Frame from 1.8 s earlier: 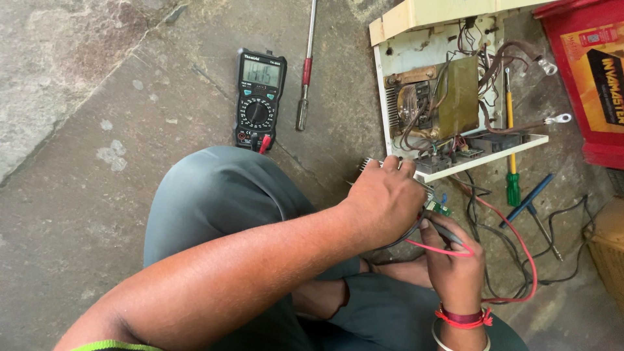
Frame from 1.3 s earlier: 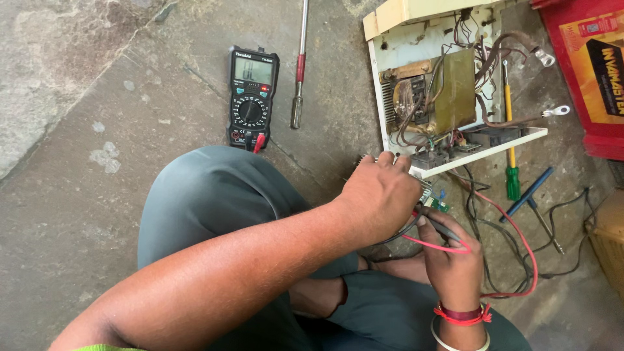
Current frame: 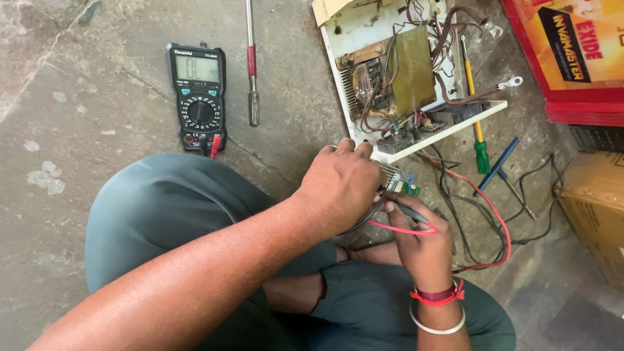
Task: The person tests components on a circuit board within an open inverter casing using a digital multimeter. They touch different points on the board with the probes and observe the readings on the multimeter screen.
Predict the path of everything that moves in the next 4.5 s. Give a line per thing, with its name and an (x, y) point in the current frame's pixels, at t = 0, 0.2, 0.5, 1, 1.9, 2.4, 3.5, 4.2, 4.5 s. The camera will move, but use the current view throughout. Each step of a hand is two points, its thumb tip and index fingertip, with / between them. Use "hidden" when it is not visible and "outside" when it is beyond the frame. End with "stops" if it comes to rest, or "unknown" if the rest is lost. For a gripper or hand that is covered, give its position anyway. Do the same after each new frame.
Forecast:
multimeter probe with red lead: (409, 213) (409, 212) (410, 212) (410, 212) (415, 209) (410, 206) (403, 161) (407, 167) (409, 167)
left hand: (371, 200)/(370, 188) (374, 200)/(370, 188) (373, 200)/(367, 188) (374, 200)/(366, 184) (378, 192)/(370, 182) (369, 184)/(373, 176) (395, 180)/(399, 165) (406, 191)/(408, 176) (406, 187)/(407, 176)
right hand: (388, 206)/(390, 197) (388, 206)/(391, 198) (389, 206)/(391, 198) (389, 207)/(393, 198) (394, 205)/(397, 195) (393, 206)/(395, 195) (391, 166)/(394, 153) (401, 160)/(398, 160) (398, 168)/(398, 166)

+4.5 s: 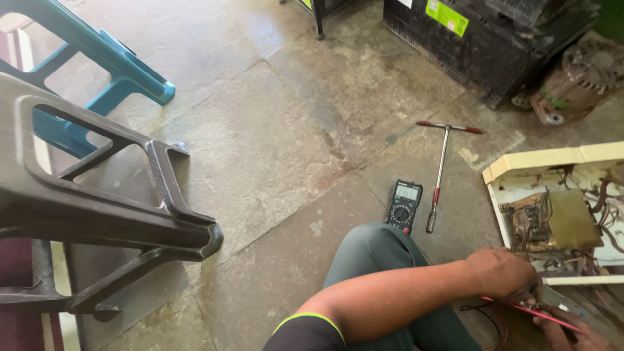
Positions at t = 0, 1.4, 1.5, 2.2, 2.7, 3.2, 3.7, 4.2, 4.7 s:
multimeter probe with red lead: (555, 314) (545, 322) (543, 320) (536, 315) (535, 315) (535, 317) (534, 313) stops
left hand: (534, 299)/(537, 294) (511, 295)/(511, 288) (510, 295)/(511, 287) (500, 284)/(502, 284) (499, 284)/(497, 283) (496, 283)/(496, 283) (496, 282)/(496, 282) (493, 279)/(495, 281) (493, 277)/(495, 280)
right hand: (541, 311)/(542, 311) (526, 315)/(530, 308) (524, 314)/(530, 307) (516, 309)/(522, 298) (515, 308)/(521, 298) (513, 308)/(519, 299) (515, 306)/(519, 296) (512, 303)/(517, 293) (511, 301)/(516, 293)

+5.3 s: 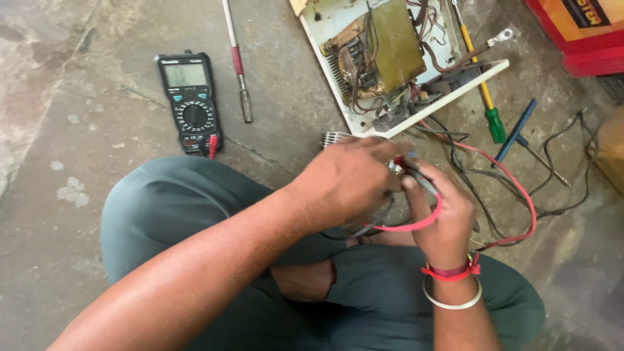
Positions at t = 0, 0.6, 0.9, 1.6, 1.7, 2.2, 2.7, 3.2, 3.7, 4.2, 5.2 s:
multimeter probe with red lead: (419, 178) (413, 160) (394, 170) (381, 167) (382, 167) (382, 166) (383, 164) stops
multimeter probe with black lead: (388, 202) (449, 196) (432, 192) (410, 190) stops
left hand: (384, 191)/(389, 186) (386, 169)/(392, 156) (379, 170)/(386, 162) (368, 169)/(374, 168) (367, 169)/(376, 168) (370, 168)/(376, 166) (372, 168)/(374, 165) (379, 165)/(375, 163) (375, 165)/(373, 165) stops
right hand: (407, 177)/(413, 162) (430, 194)/(438, 176) (424, 196)/(428, 186) (401, 191)/(407, 185) (400, 192)/(406, 184) (401, 192)/(405, 184) (401, 191)/(405, 184) stops

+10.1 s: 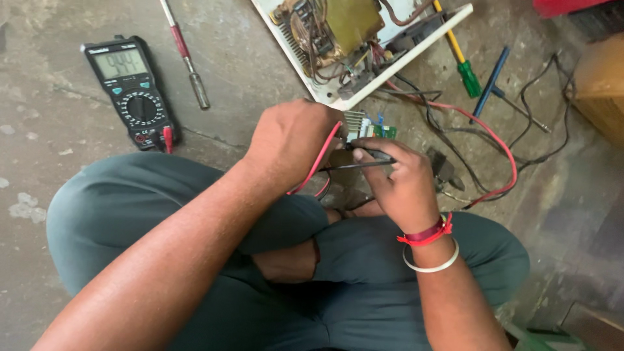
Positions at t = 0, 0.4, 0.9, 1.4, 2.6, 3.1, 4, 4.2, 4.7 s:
multimeter probe with red lead: (335, 129) (337, 131) (338, 134) (339, 133) (351, 130) (352, 127) (353, 134) (354, 126) (348, 130)
multimeter probe with black lead: (371, 152) (370, 156) (382, 152) (377, 152) (380, 154) (381, 154) (380, 149) (378, 144) (355, 137)
left hand: (329, 140)/(327, 136) (337, 143)/(333, 137) (340, 147)/(334, 140) (336, 143)/(335, 139) (339, 139)/(337, 138) (338, 138)/(338, 136) (342, 139)/(339, 134) (355, 133)/(360, 119) (366, 154)/(372, 125)
right hand: (359, 155)/(361, 144) (352, 156)/(357, 143) (362, 154)/(362, 141) (357, 155)/(358, 142) (355, 155)/(361, 142) (356, 154)/(361, 142) (356, 150)/(365, 136) (365, 149)/(375, 135) (372, 155)/(382, 137)

